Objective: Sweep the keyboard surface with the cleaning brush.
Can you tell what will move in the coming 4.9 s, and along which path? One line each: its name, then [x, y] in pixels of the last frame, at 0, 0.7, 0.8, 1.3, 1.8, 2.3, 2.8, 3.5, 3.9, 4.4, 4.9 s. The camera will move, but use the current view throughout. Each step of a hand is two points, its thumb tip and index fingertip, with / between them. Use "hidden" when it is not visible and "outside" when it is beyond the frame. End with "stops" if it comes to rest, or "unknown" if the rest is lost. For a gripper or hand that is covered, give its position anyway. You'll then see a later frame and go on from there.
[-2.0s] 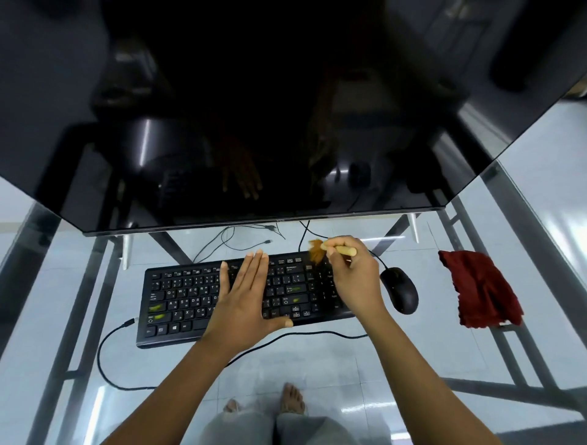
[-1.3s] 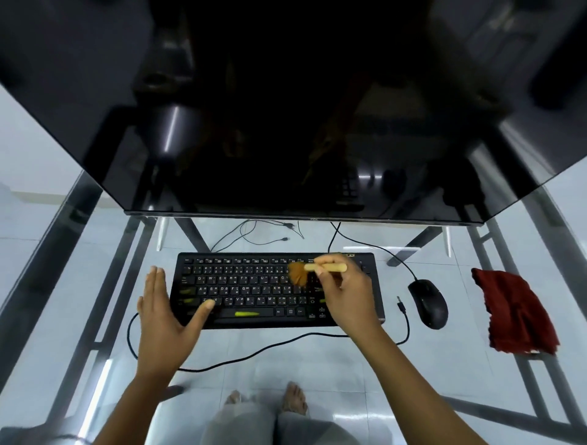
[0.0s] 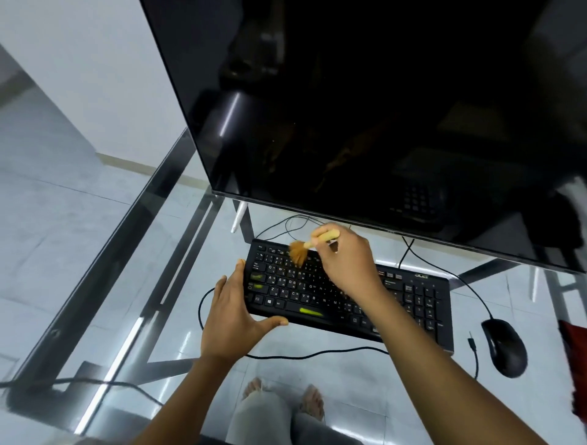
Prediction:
small yellow-handled cleaning brush: [314, 243] [303, 245] [301, 268] [299, 292] [312, 300] [286, 238] [334, 246] [355, 285] [394, 273] [379, 314] [378, 293]
left hand: [290, 320]/[239, 260] [290, 317]/[240, 259] [290, 316]/[239, 258] [289, 316]/[239, 259] [290, 316]/[239, 259] [290, 317]/[239, 259] [290, 317]/[242, 258] [313, 311]/[269, 251] [343, 328]/[310, 255] [343, 335]/[313, 259] [352, 329]/[320, 253]
right hand: [313, 238]/[309, 239] [302, 246]/[294, 244] [297, 277]/[290, 273] [292, 298]/[285, 299] [312, 296]/[307, 300] [286, 232]/[281, 235] [333, 243]/[328, 247] [359, 277]/[351, 282] [393, 271]/[385, 274] [376, 315]/[366, 314] [382, 283]/[377, 287]

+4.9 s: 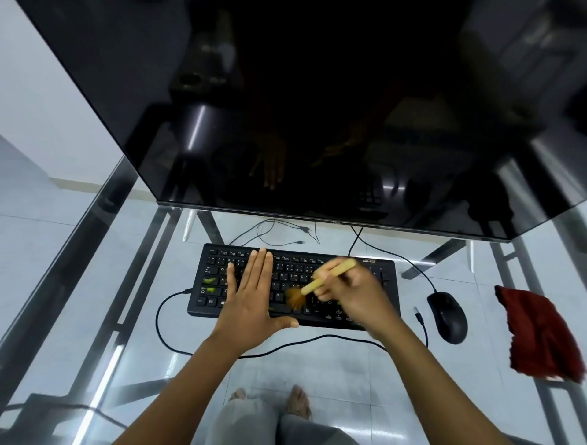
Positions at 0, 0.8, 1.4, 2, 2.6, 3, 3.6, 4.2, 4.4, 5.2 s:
small yellow-handled cleaning brush: [320, 281] [338, 274] [407, 262] [406, 281] [403, 304] [414, 274] [354, 274] [344, 267] [326, 271] [256, 293]
left hand: [303, 320]/[267, 251] [301, 307]/[271, 256] [351, 315]/[329, 252] [348, 316]/[328, 254] [344, 321]/[323, 253] [337, 314]/[317, 254] [329, 320]/[308, 253] [307, 318]/[281, 253] [301, 315]/[274, 252] [236, 317]/[195, 256]
right hand: [324, 271]/[319, 276] [343, 270]/[335, 270] [408, 261]/[401, 262] [411, 278]/[407, 282] [412, 292]/[406, 298] [415, 270]/[411, 272] [350, 275]/[343, 271] [346, 266]/[339, 266] [330, 264]/[324, 266] [255, 295]/[246, 291]

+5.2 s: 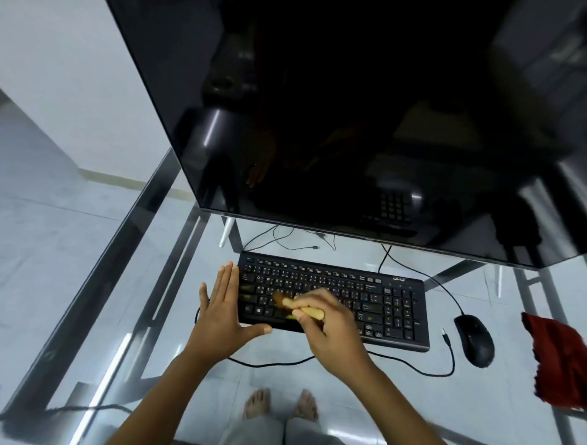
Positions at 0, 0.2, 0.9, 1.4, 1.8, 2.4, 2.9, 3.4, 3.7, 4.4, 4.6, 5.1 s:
small yellow-handled cleaning brush: [298, 306] [280, 316] [310, 274] [265, 253] [286, 249] [307, 286] [287, 261] [341, 267] [351, 275] [372, 292] [364, 280] [368, 299]
left hand: [274, 327]/[235, 264] [266, 334]/[239, 268] [262, 327]/[237, 274] [257, 319]/[230, 270] [257, 319]/[231, 270] [260, 328]/[234, 270] [274, 318]/[244, 258] [300, 316]/[281, 258] [312, 325]/[296, 255] [322, 326]/[308, 258] stops
right hand: [297, 309]/[288, 304] [276, 319]/[266, 317] [311, 274]/[302, 273] [264, 251]/[256, 252] [278, 250]/[270, 249] [307, 284]/[297, 283] [287, 257]/[281, 259] [343, 266]/[336, 267] [352, 278]/[347, 278] [375, 290]/[369, 291] [367, 275]/[363, 278] [370, 291]/[365, 294]

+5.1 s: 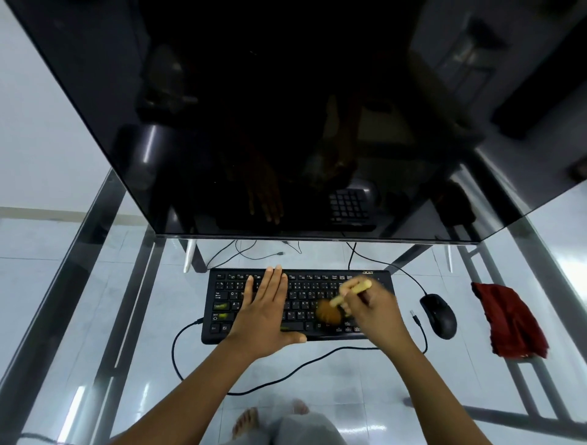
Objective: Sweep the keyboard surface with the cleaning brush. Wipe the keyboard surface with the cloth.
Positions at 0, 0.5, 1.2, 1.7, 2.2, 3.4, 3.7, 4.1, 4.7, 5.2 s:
small yellow-handled cleaning brush: [344, 297] [386, 271] [414, 312] [432, 316] [434, 287] [492, 332] [479, 327] stops
dark red cloth: [510, 321] [510, 321] [510, 321] [510, 321] [510, 321] [510, 321] [501, 314] [482, 276] [386, 293] [352, 292]
left hand: [308, 333]/[284, 269] [342, 329]/[317, 267] [370, 336]/[350, 272] [375, 336]/[354, 272] [383, 337]/[362, 272] [462, 327]/[453, 275] [443, 323]/[429, 272] [383, 323]/[358, 263] [335, 334]/[314, 263] [328, 338]/[311, 266]
right hand: [345, 290]/[341, 293] [385, 271]/[380, 273] [407, 307]/[405, 310] [423, 311]/[420, 314] [422, 283]/[421, 285] [476, 338]/[484, 334] [490, 302]/[497, 290] [488, 275]/[475, 267] [371, 287]/[370, 293] [343, 292]/[339, 273]

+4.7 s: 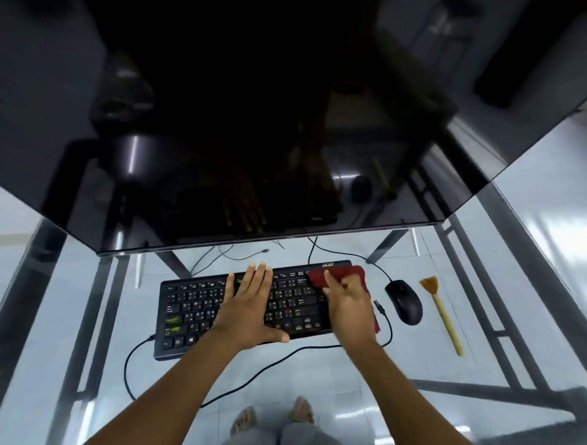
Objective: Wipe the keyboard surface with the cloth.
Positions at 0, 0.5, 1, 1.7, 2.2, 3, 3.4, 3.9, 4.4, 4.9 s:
dark red cloth: [345, 286] [312, 288] [339, 288] [327, 293] [339, 305] [327, 325] [351, 302] [319, 289] [333, 283] [328, 292]
left hand: [293, 335]/[268, 264] [285, 340]/[264, 267] [279, 342]/[258, 268] stops
right hand: [326, 282]/[327, 288] [301, 290]/[296, 271] [320, 277]/[322, 262] [299, 296]/[290, 281] [317, 325]/[327, 321] [296, 351]/[307, 338] [347, 290]/[345, 276] [299, 295]/[299, 278] [320, 274]/[318, 262] [308, 299]/[311, 280]

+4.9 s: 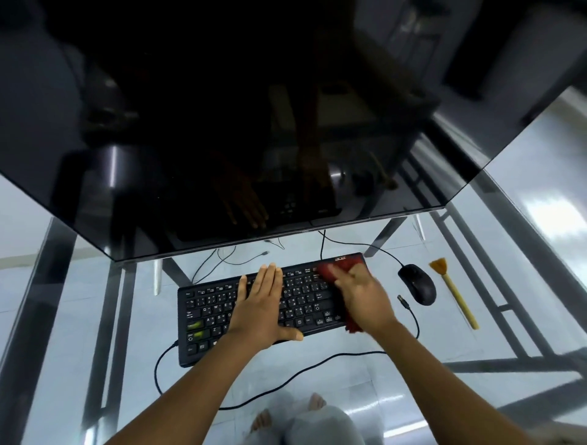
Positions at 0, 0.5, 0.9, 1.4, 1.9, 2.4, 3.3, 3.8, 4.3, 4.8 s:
dark red cloth: [347, 281] [354, 298] [360, 306] [369, 289] [360, 276] [326, 277] [356, 301] [324, 288] [296, 291] [278, 298]
left hand: [306, 332]/[276, 264] [306, 332]/[277, 264] [306, 333]/[278, 264] [306, 333]/[278, 264] [306, 332]/[276, 265] [306, 332]/[277, 264] [306, 332]/[277, 264] [298, 334]/[270, 263] [238, 349]/[204, 275] [233, 355]/[202, 277]
right hand: [329, 289]/[329, 271] [344, 320]/[325, 302] [354, 314]/[341, 307] [361, 282]/[354, 270] [358, 260]/[354, 255] [310, 278]/[302, 263] [344, 304]/[333, 288] [309, 288]/[306, 272] [277, 291]/[270, 273] [257, 305]/[270, 300]

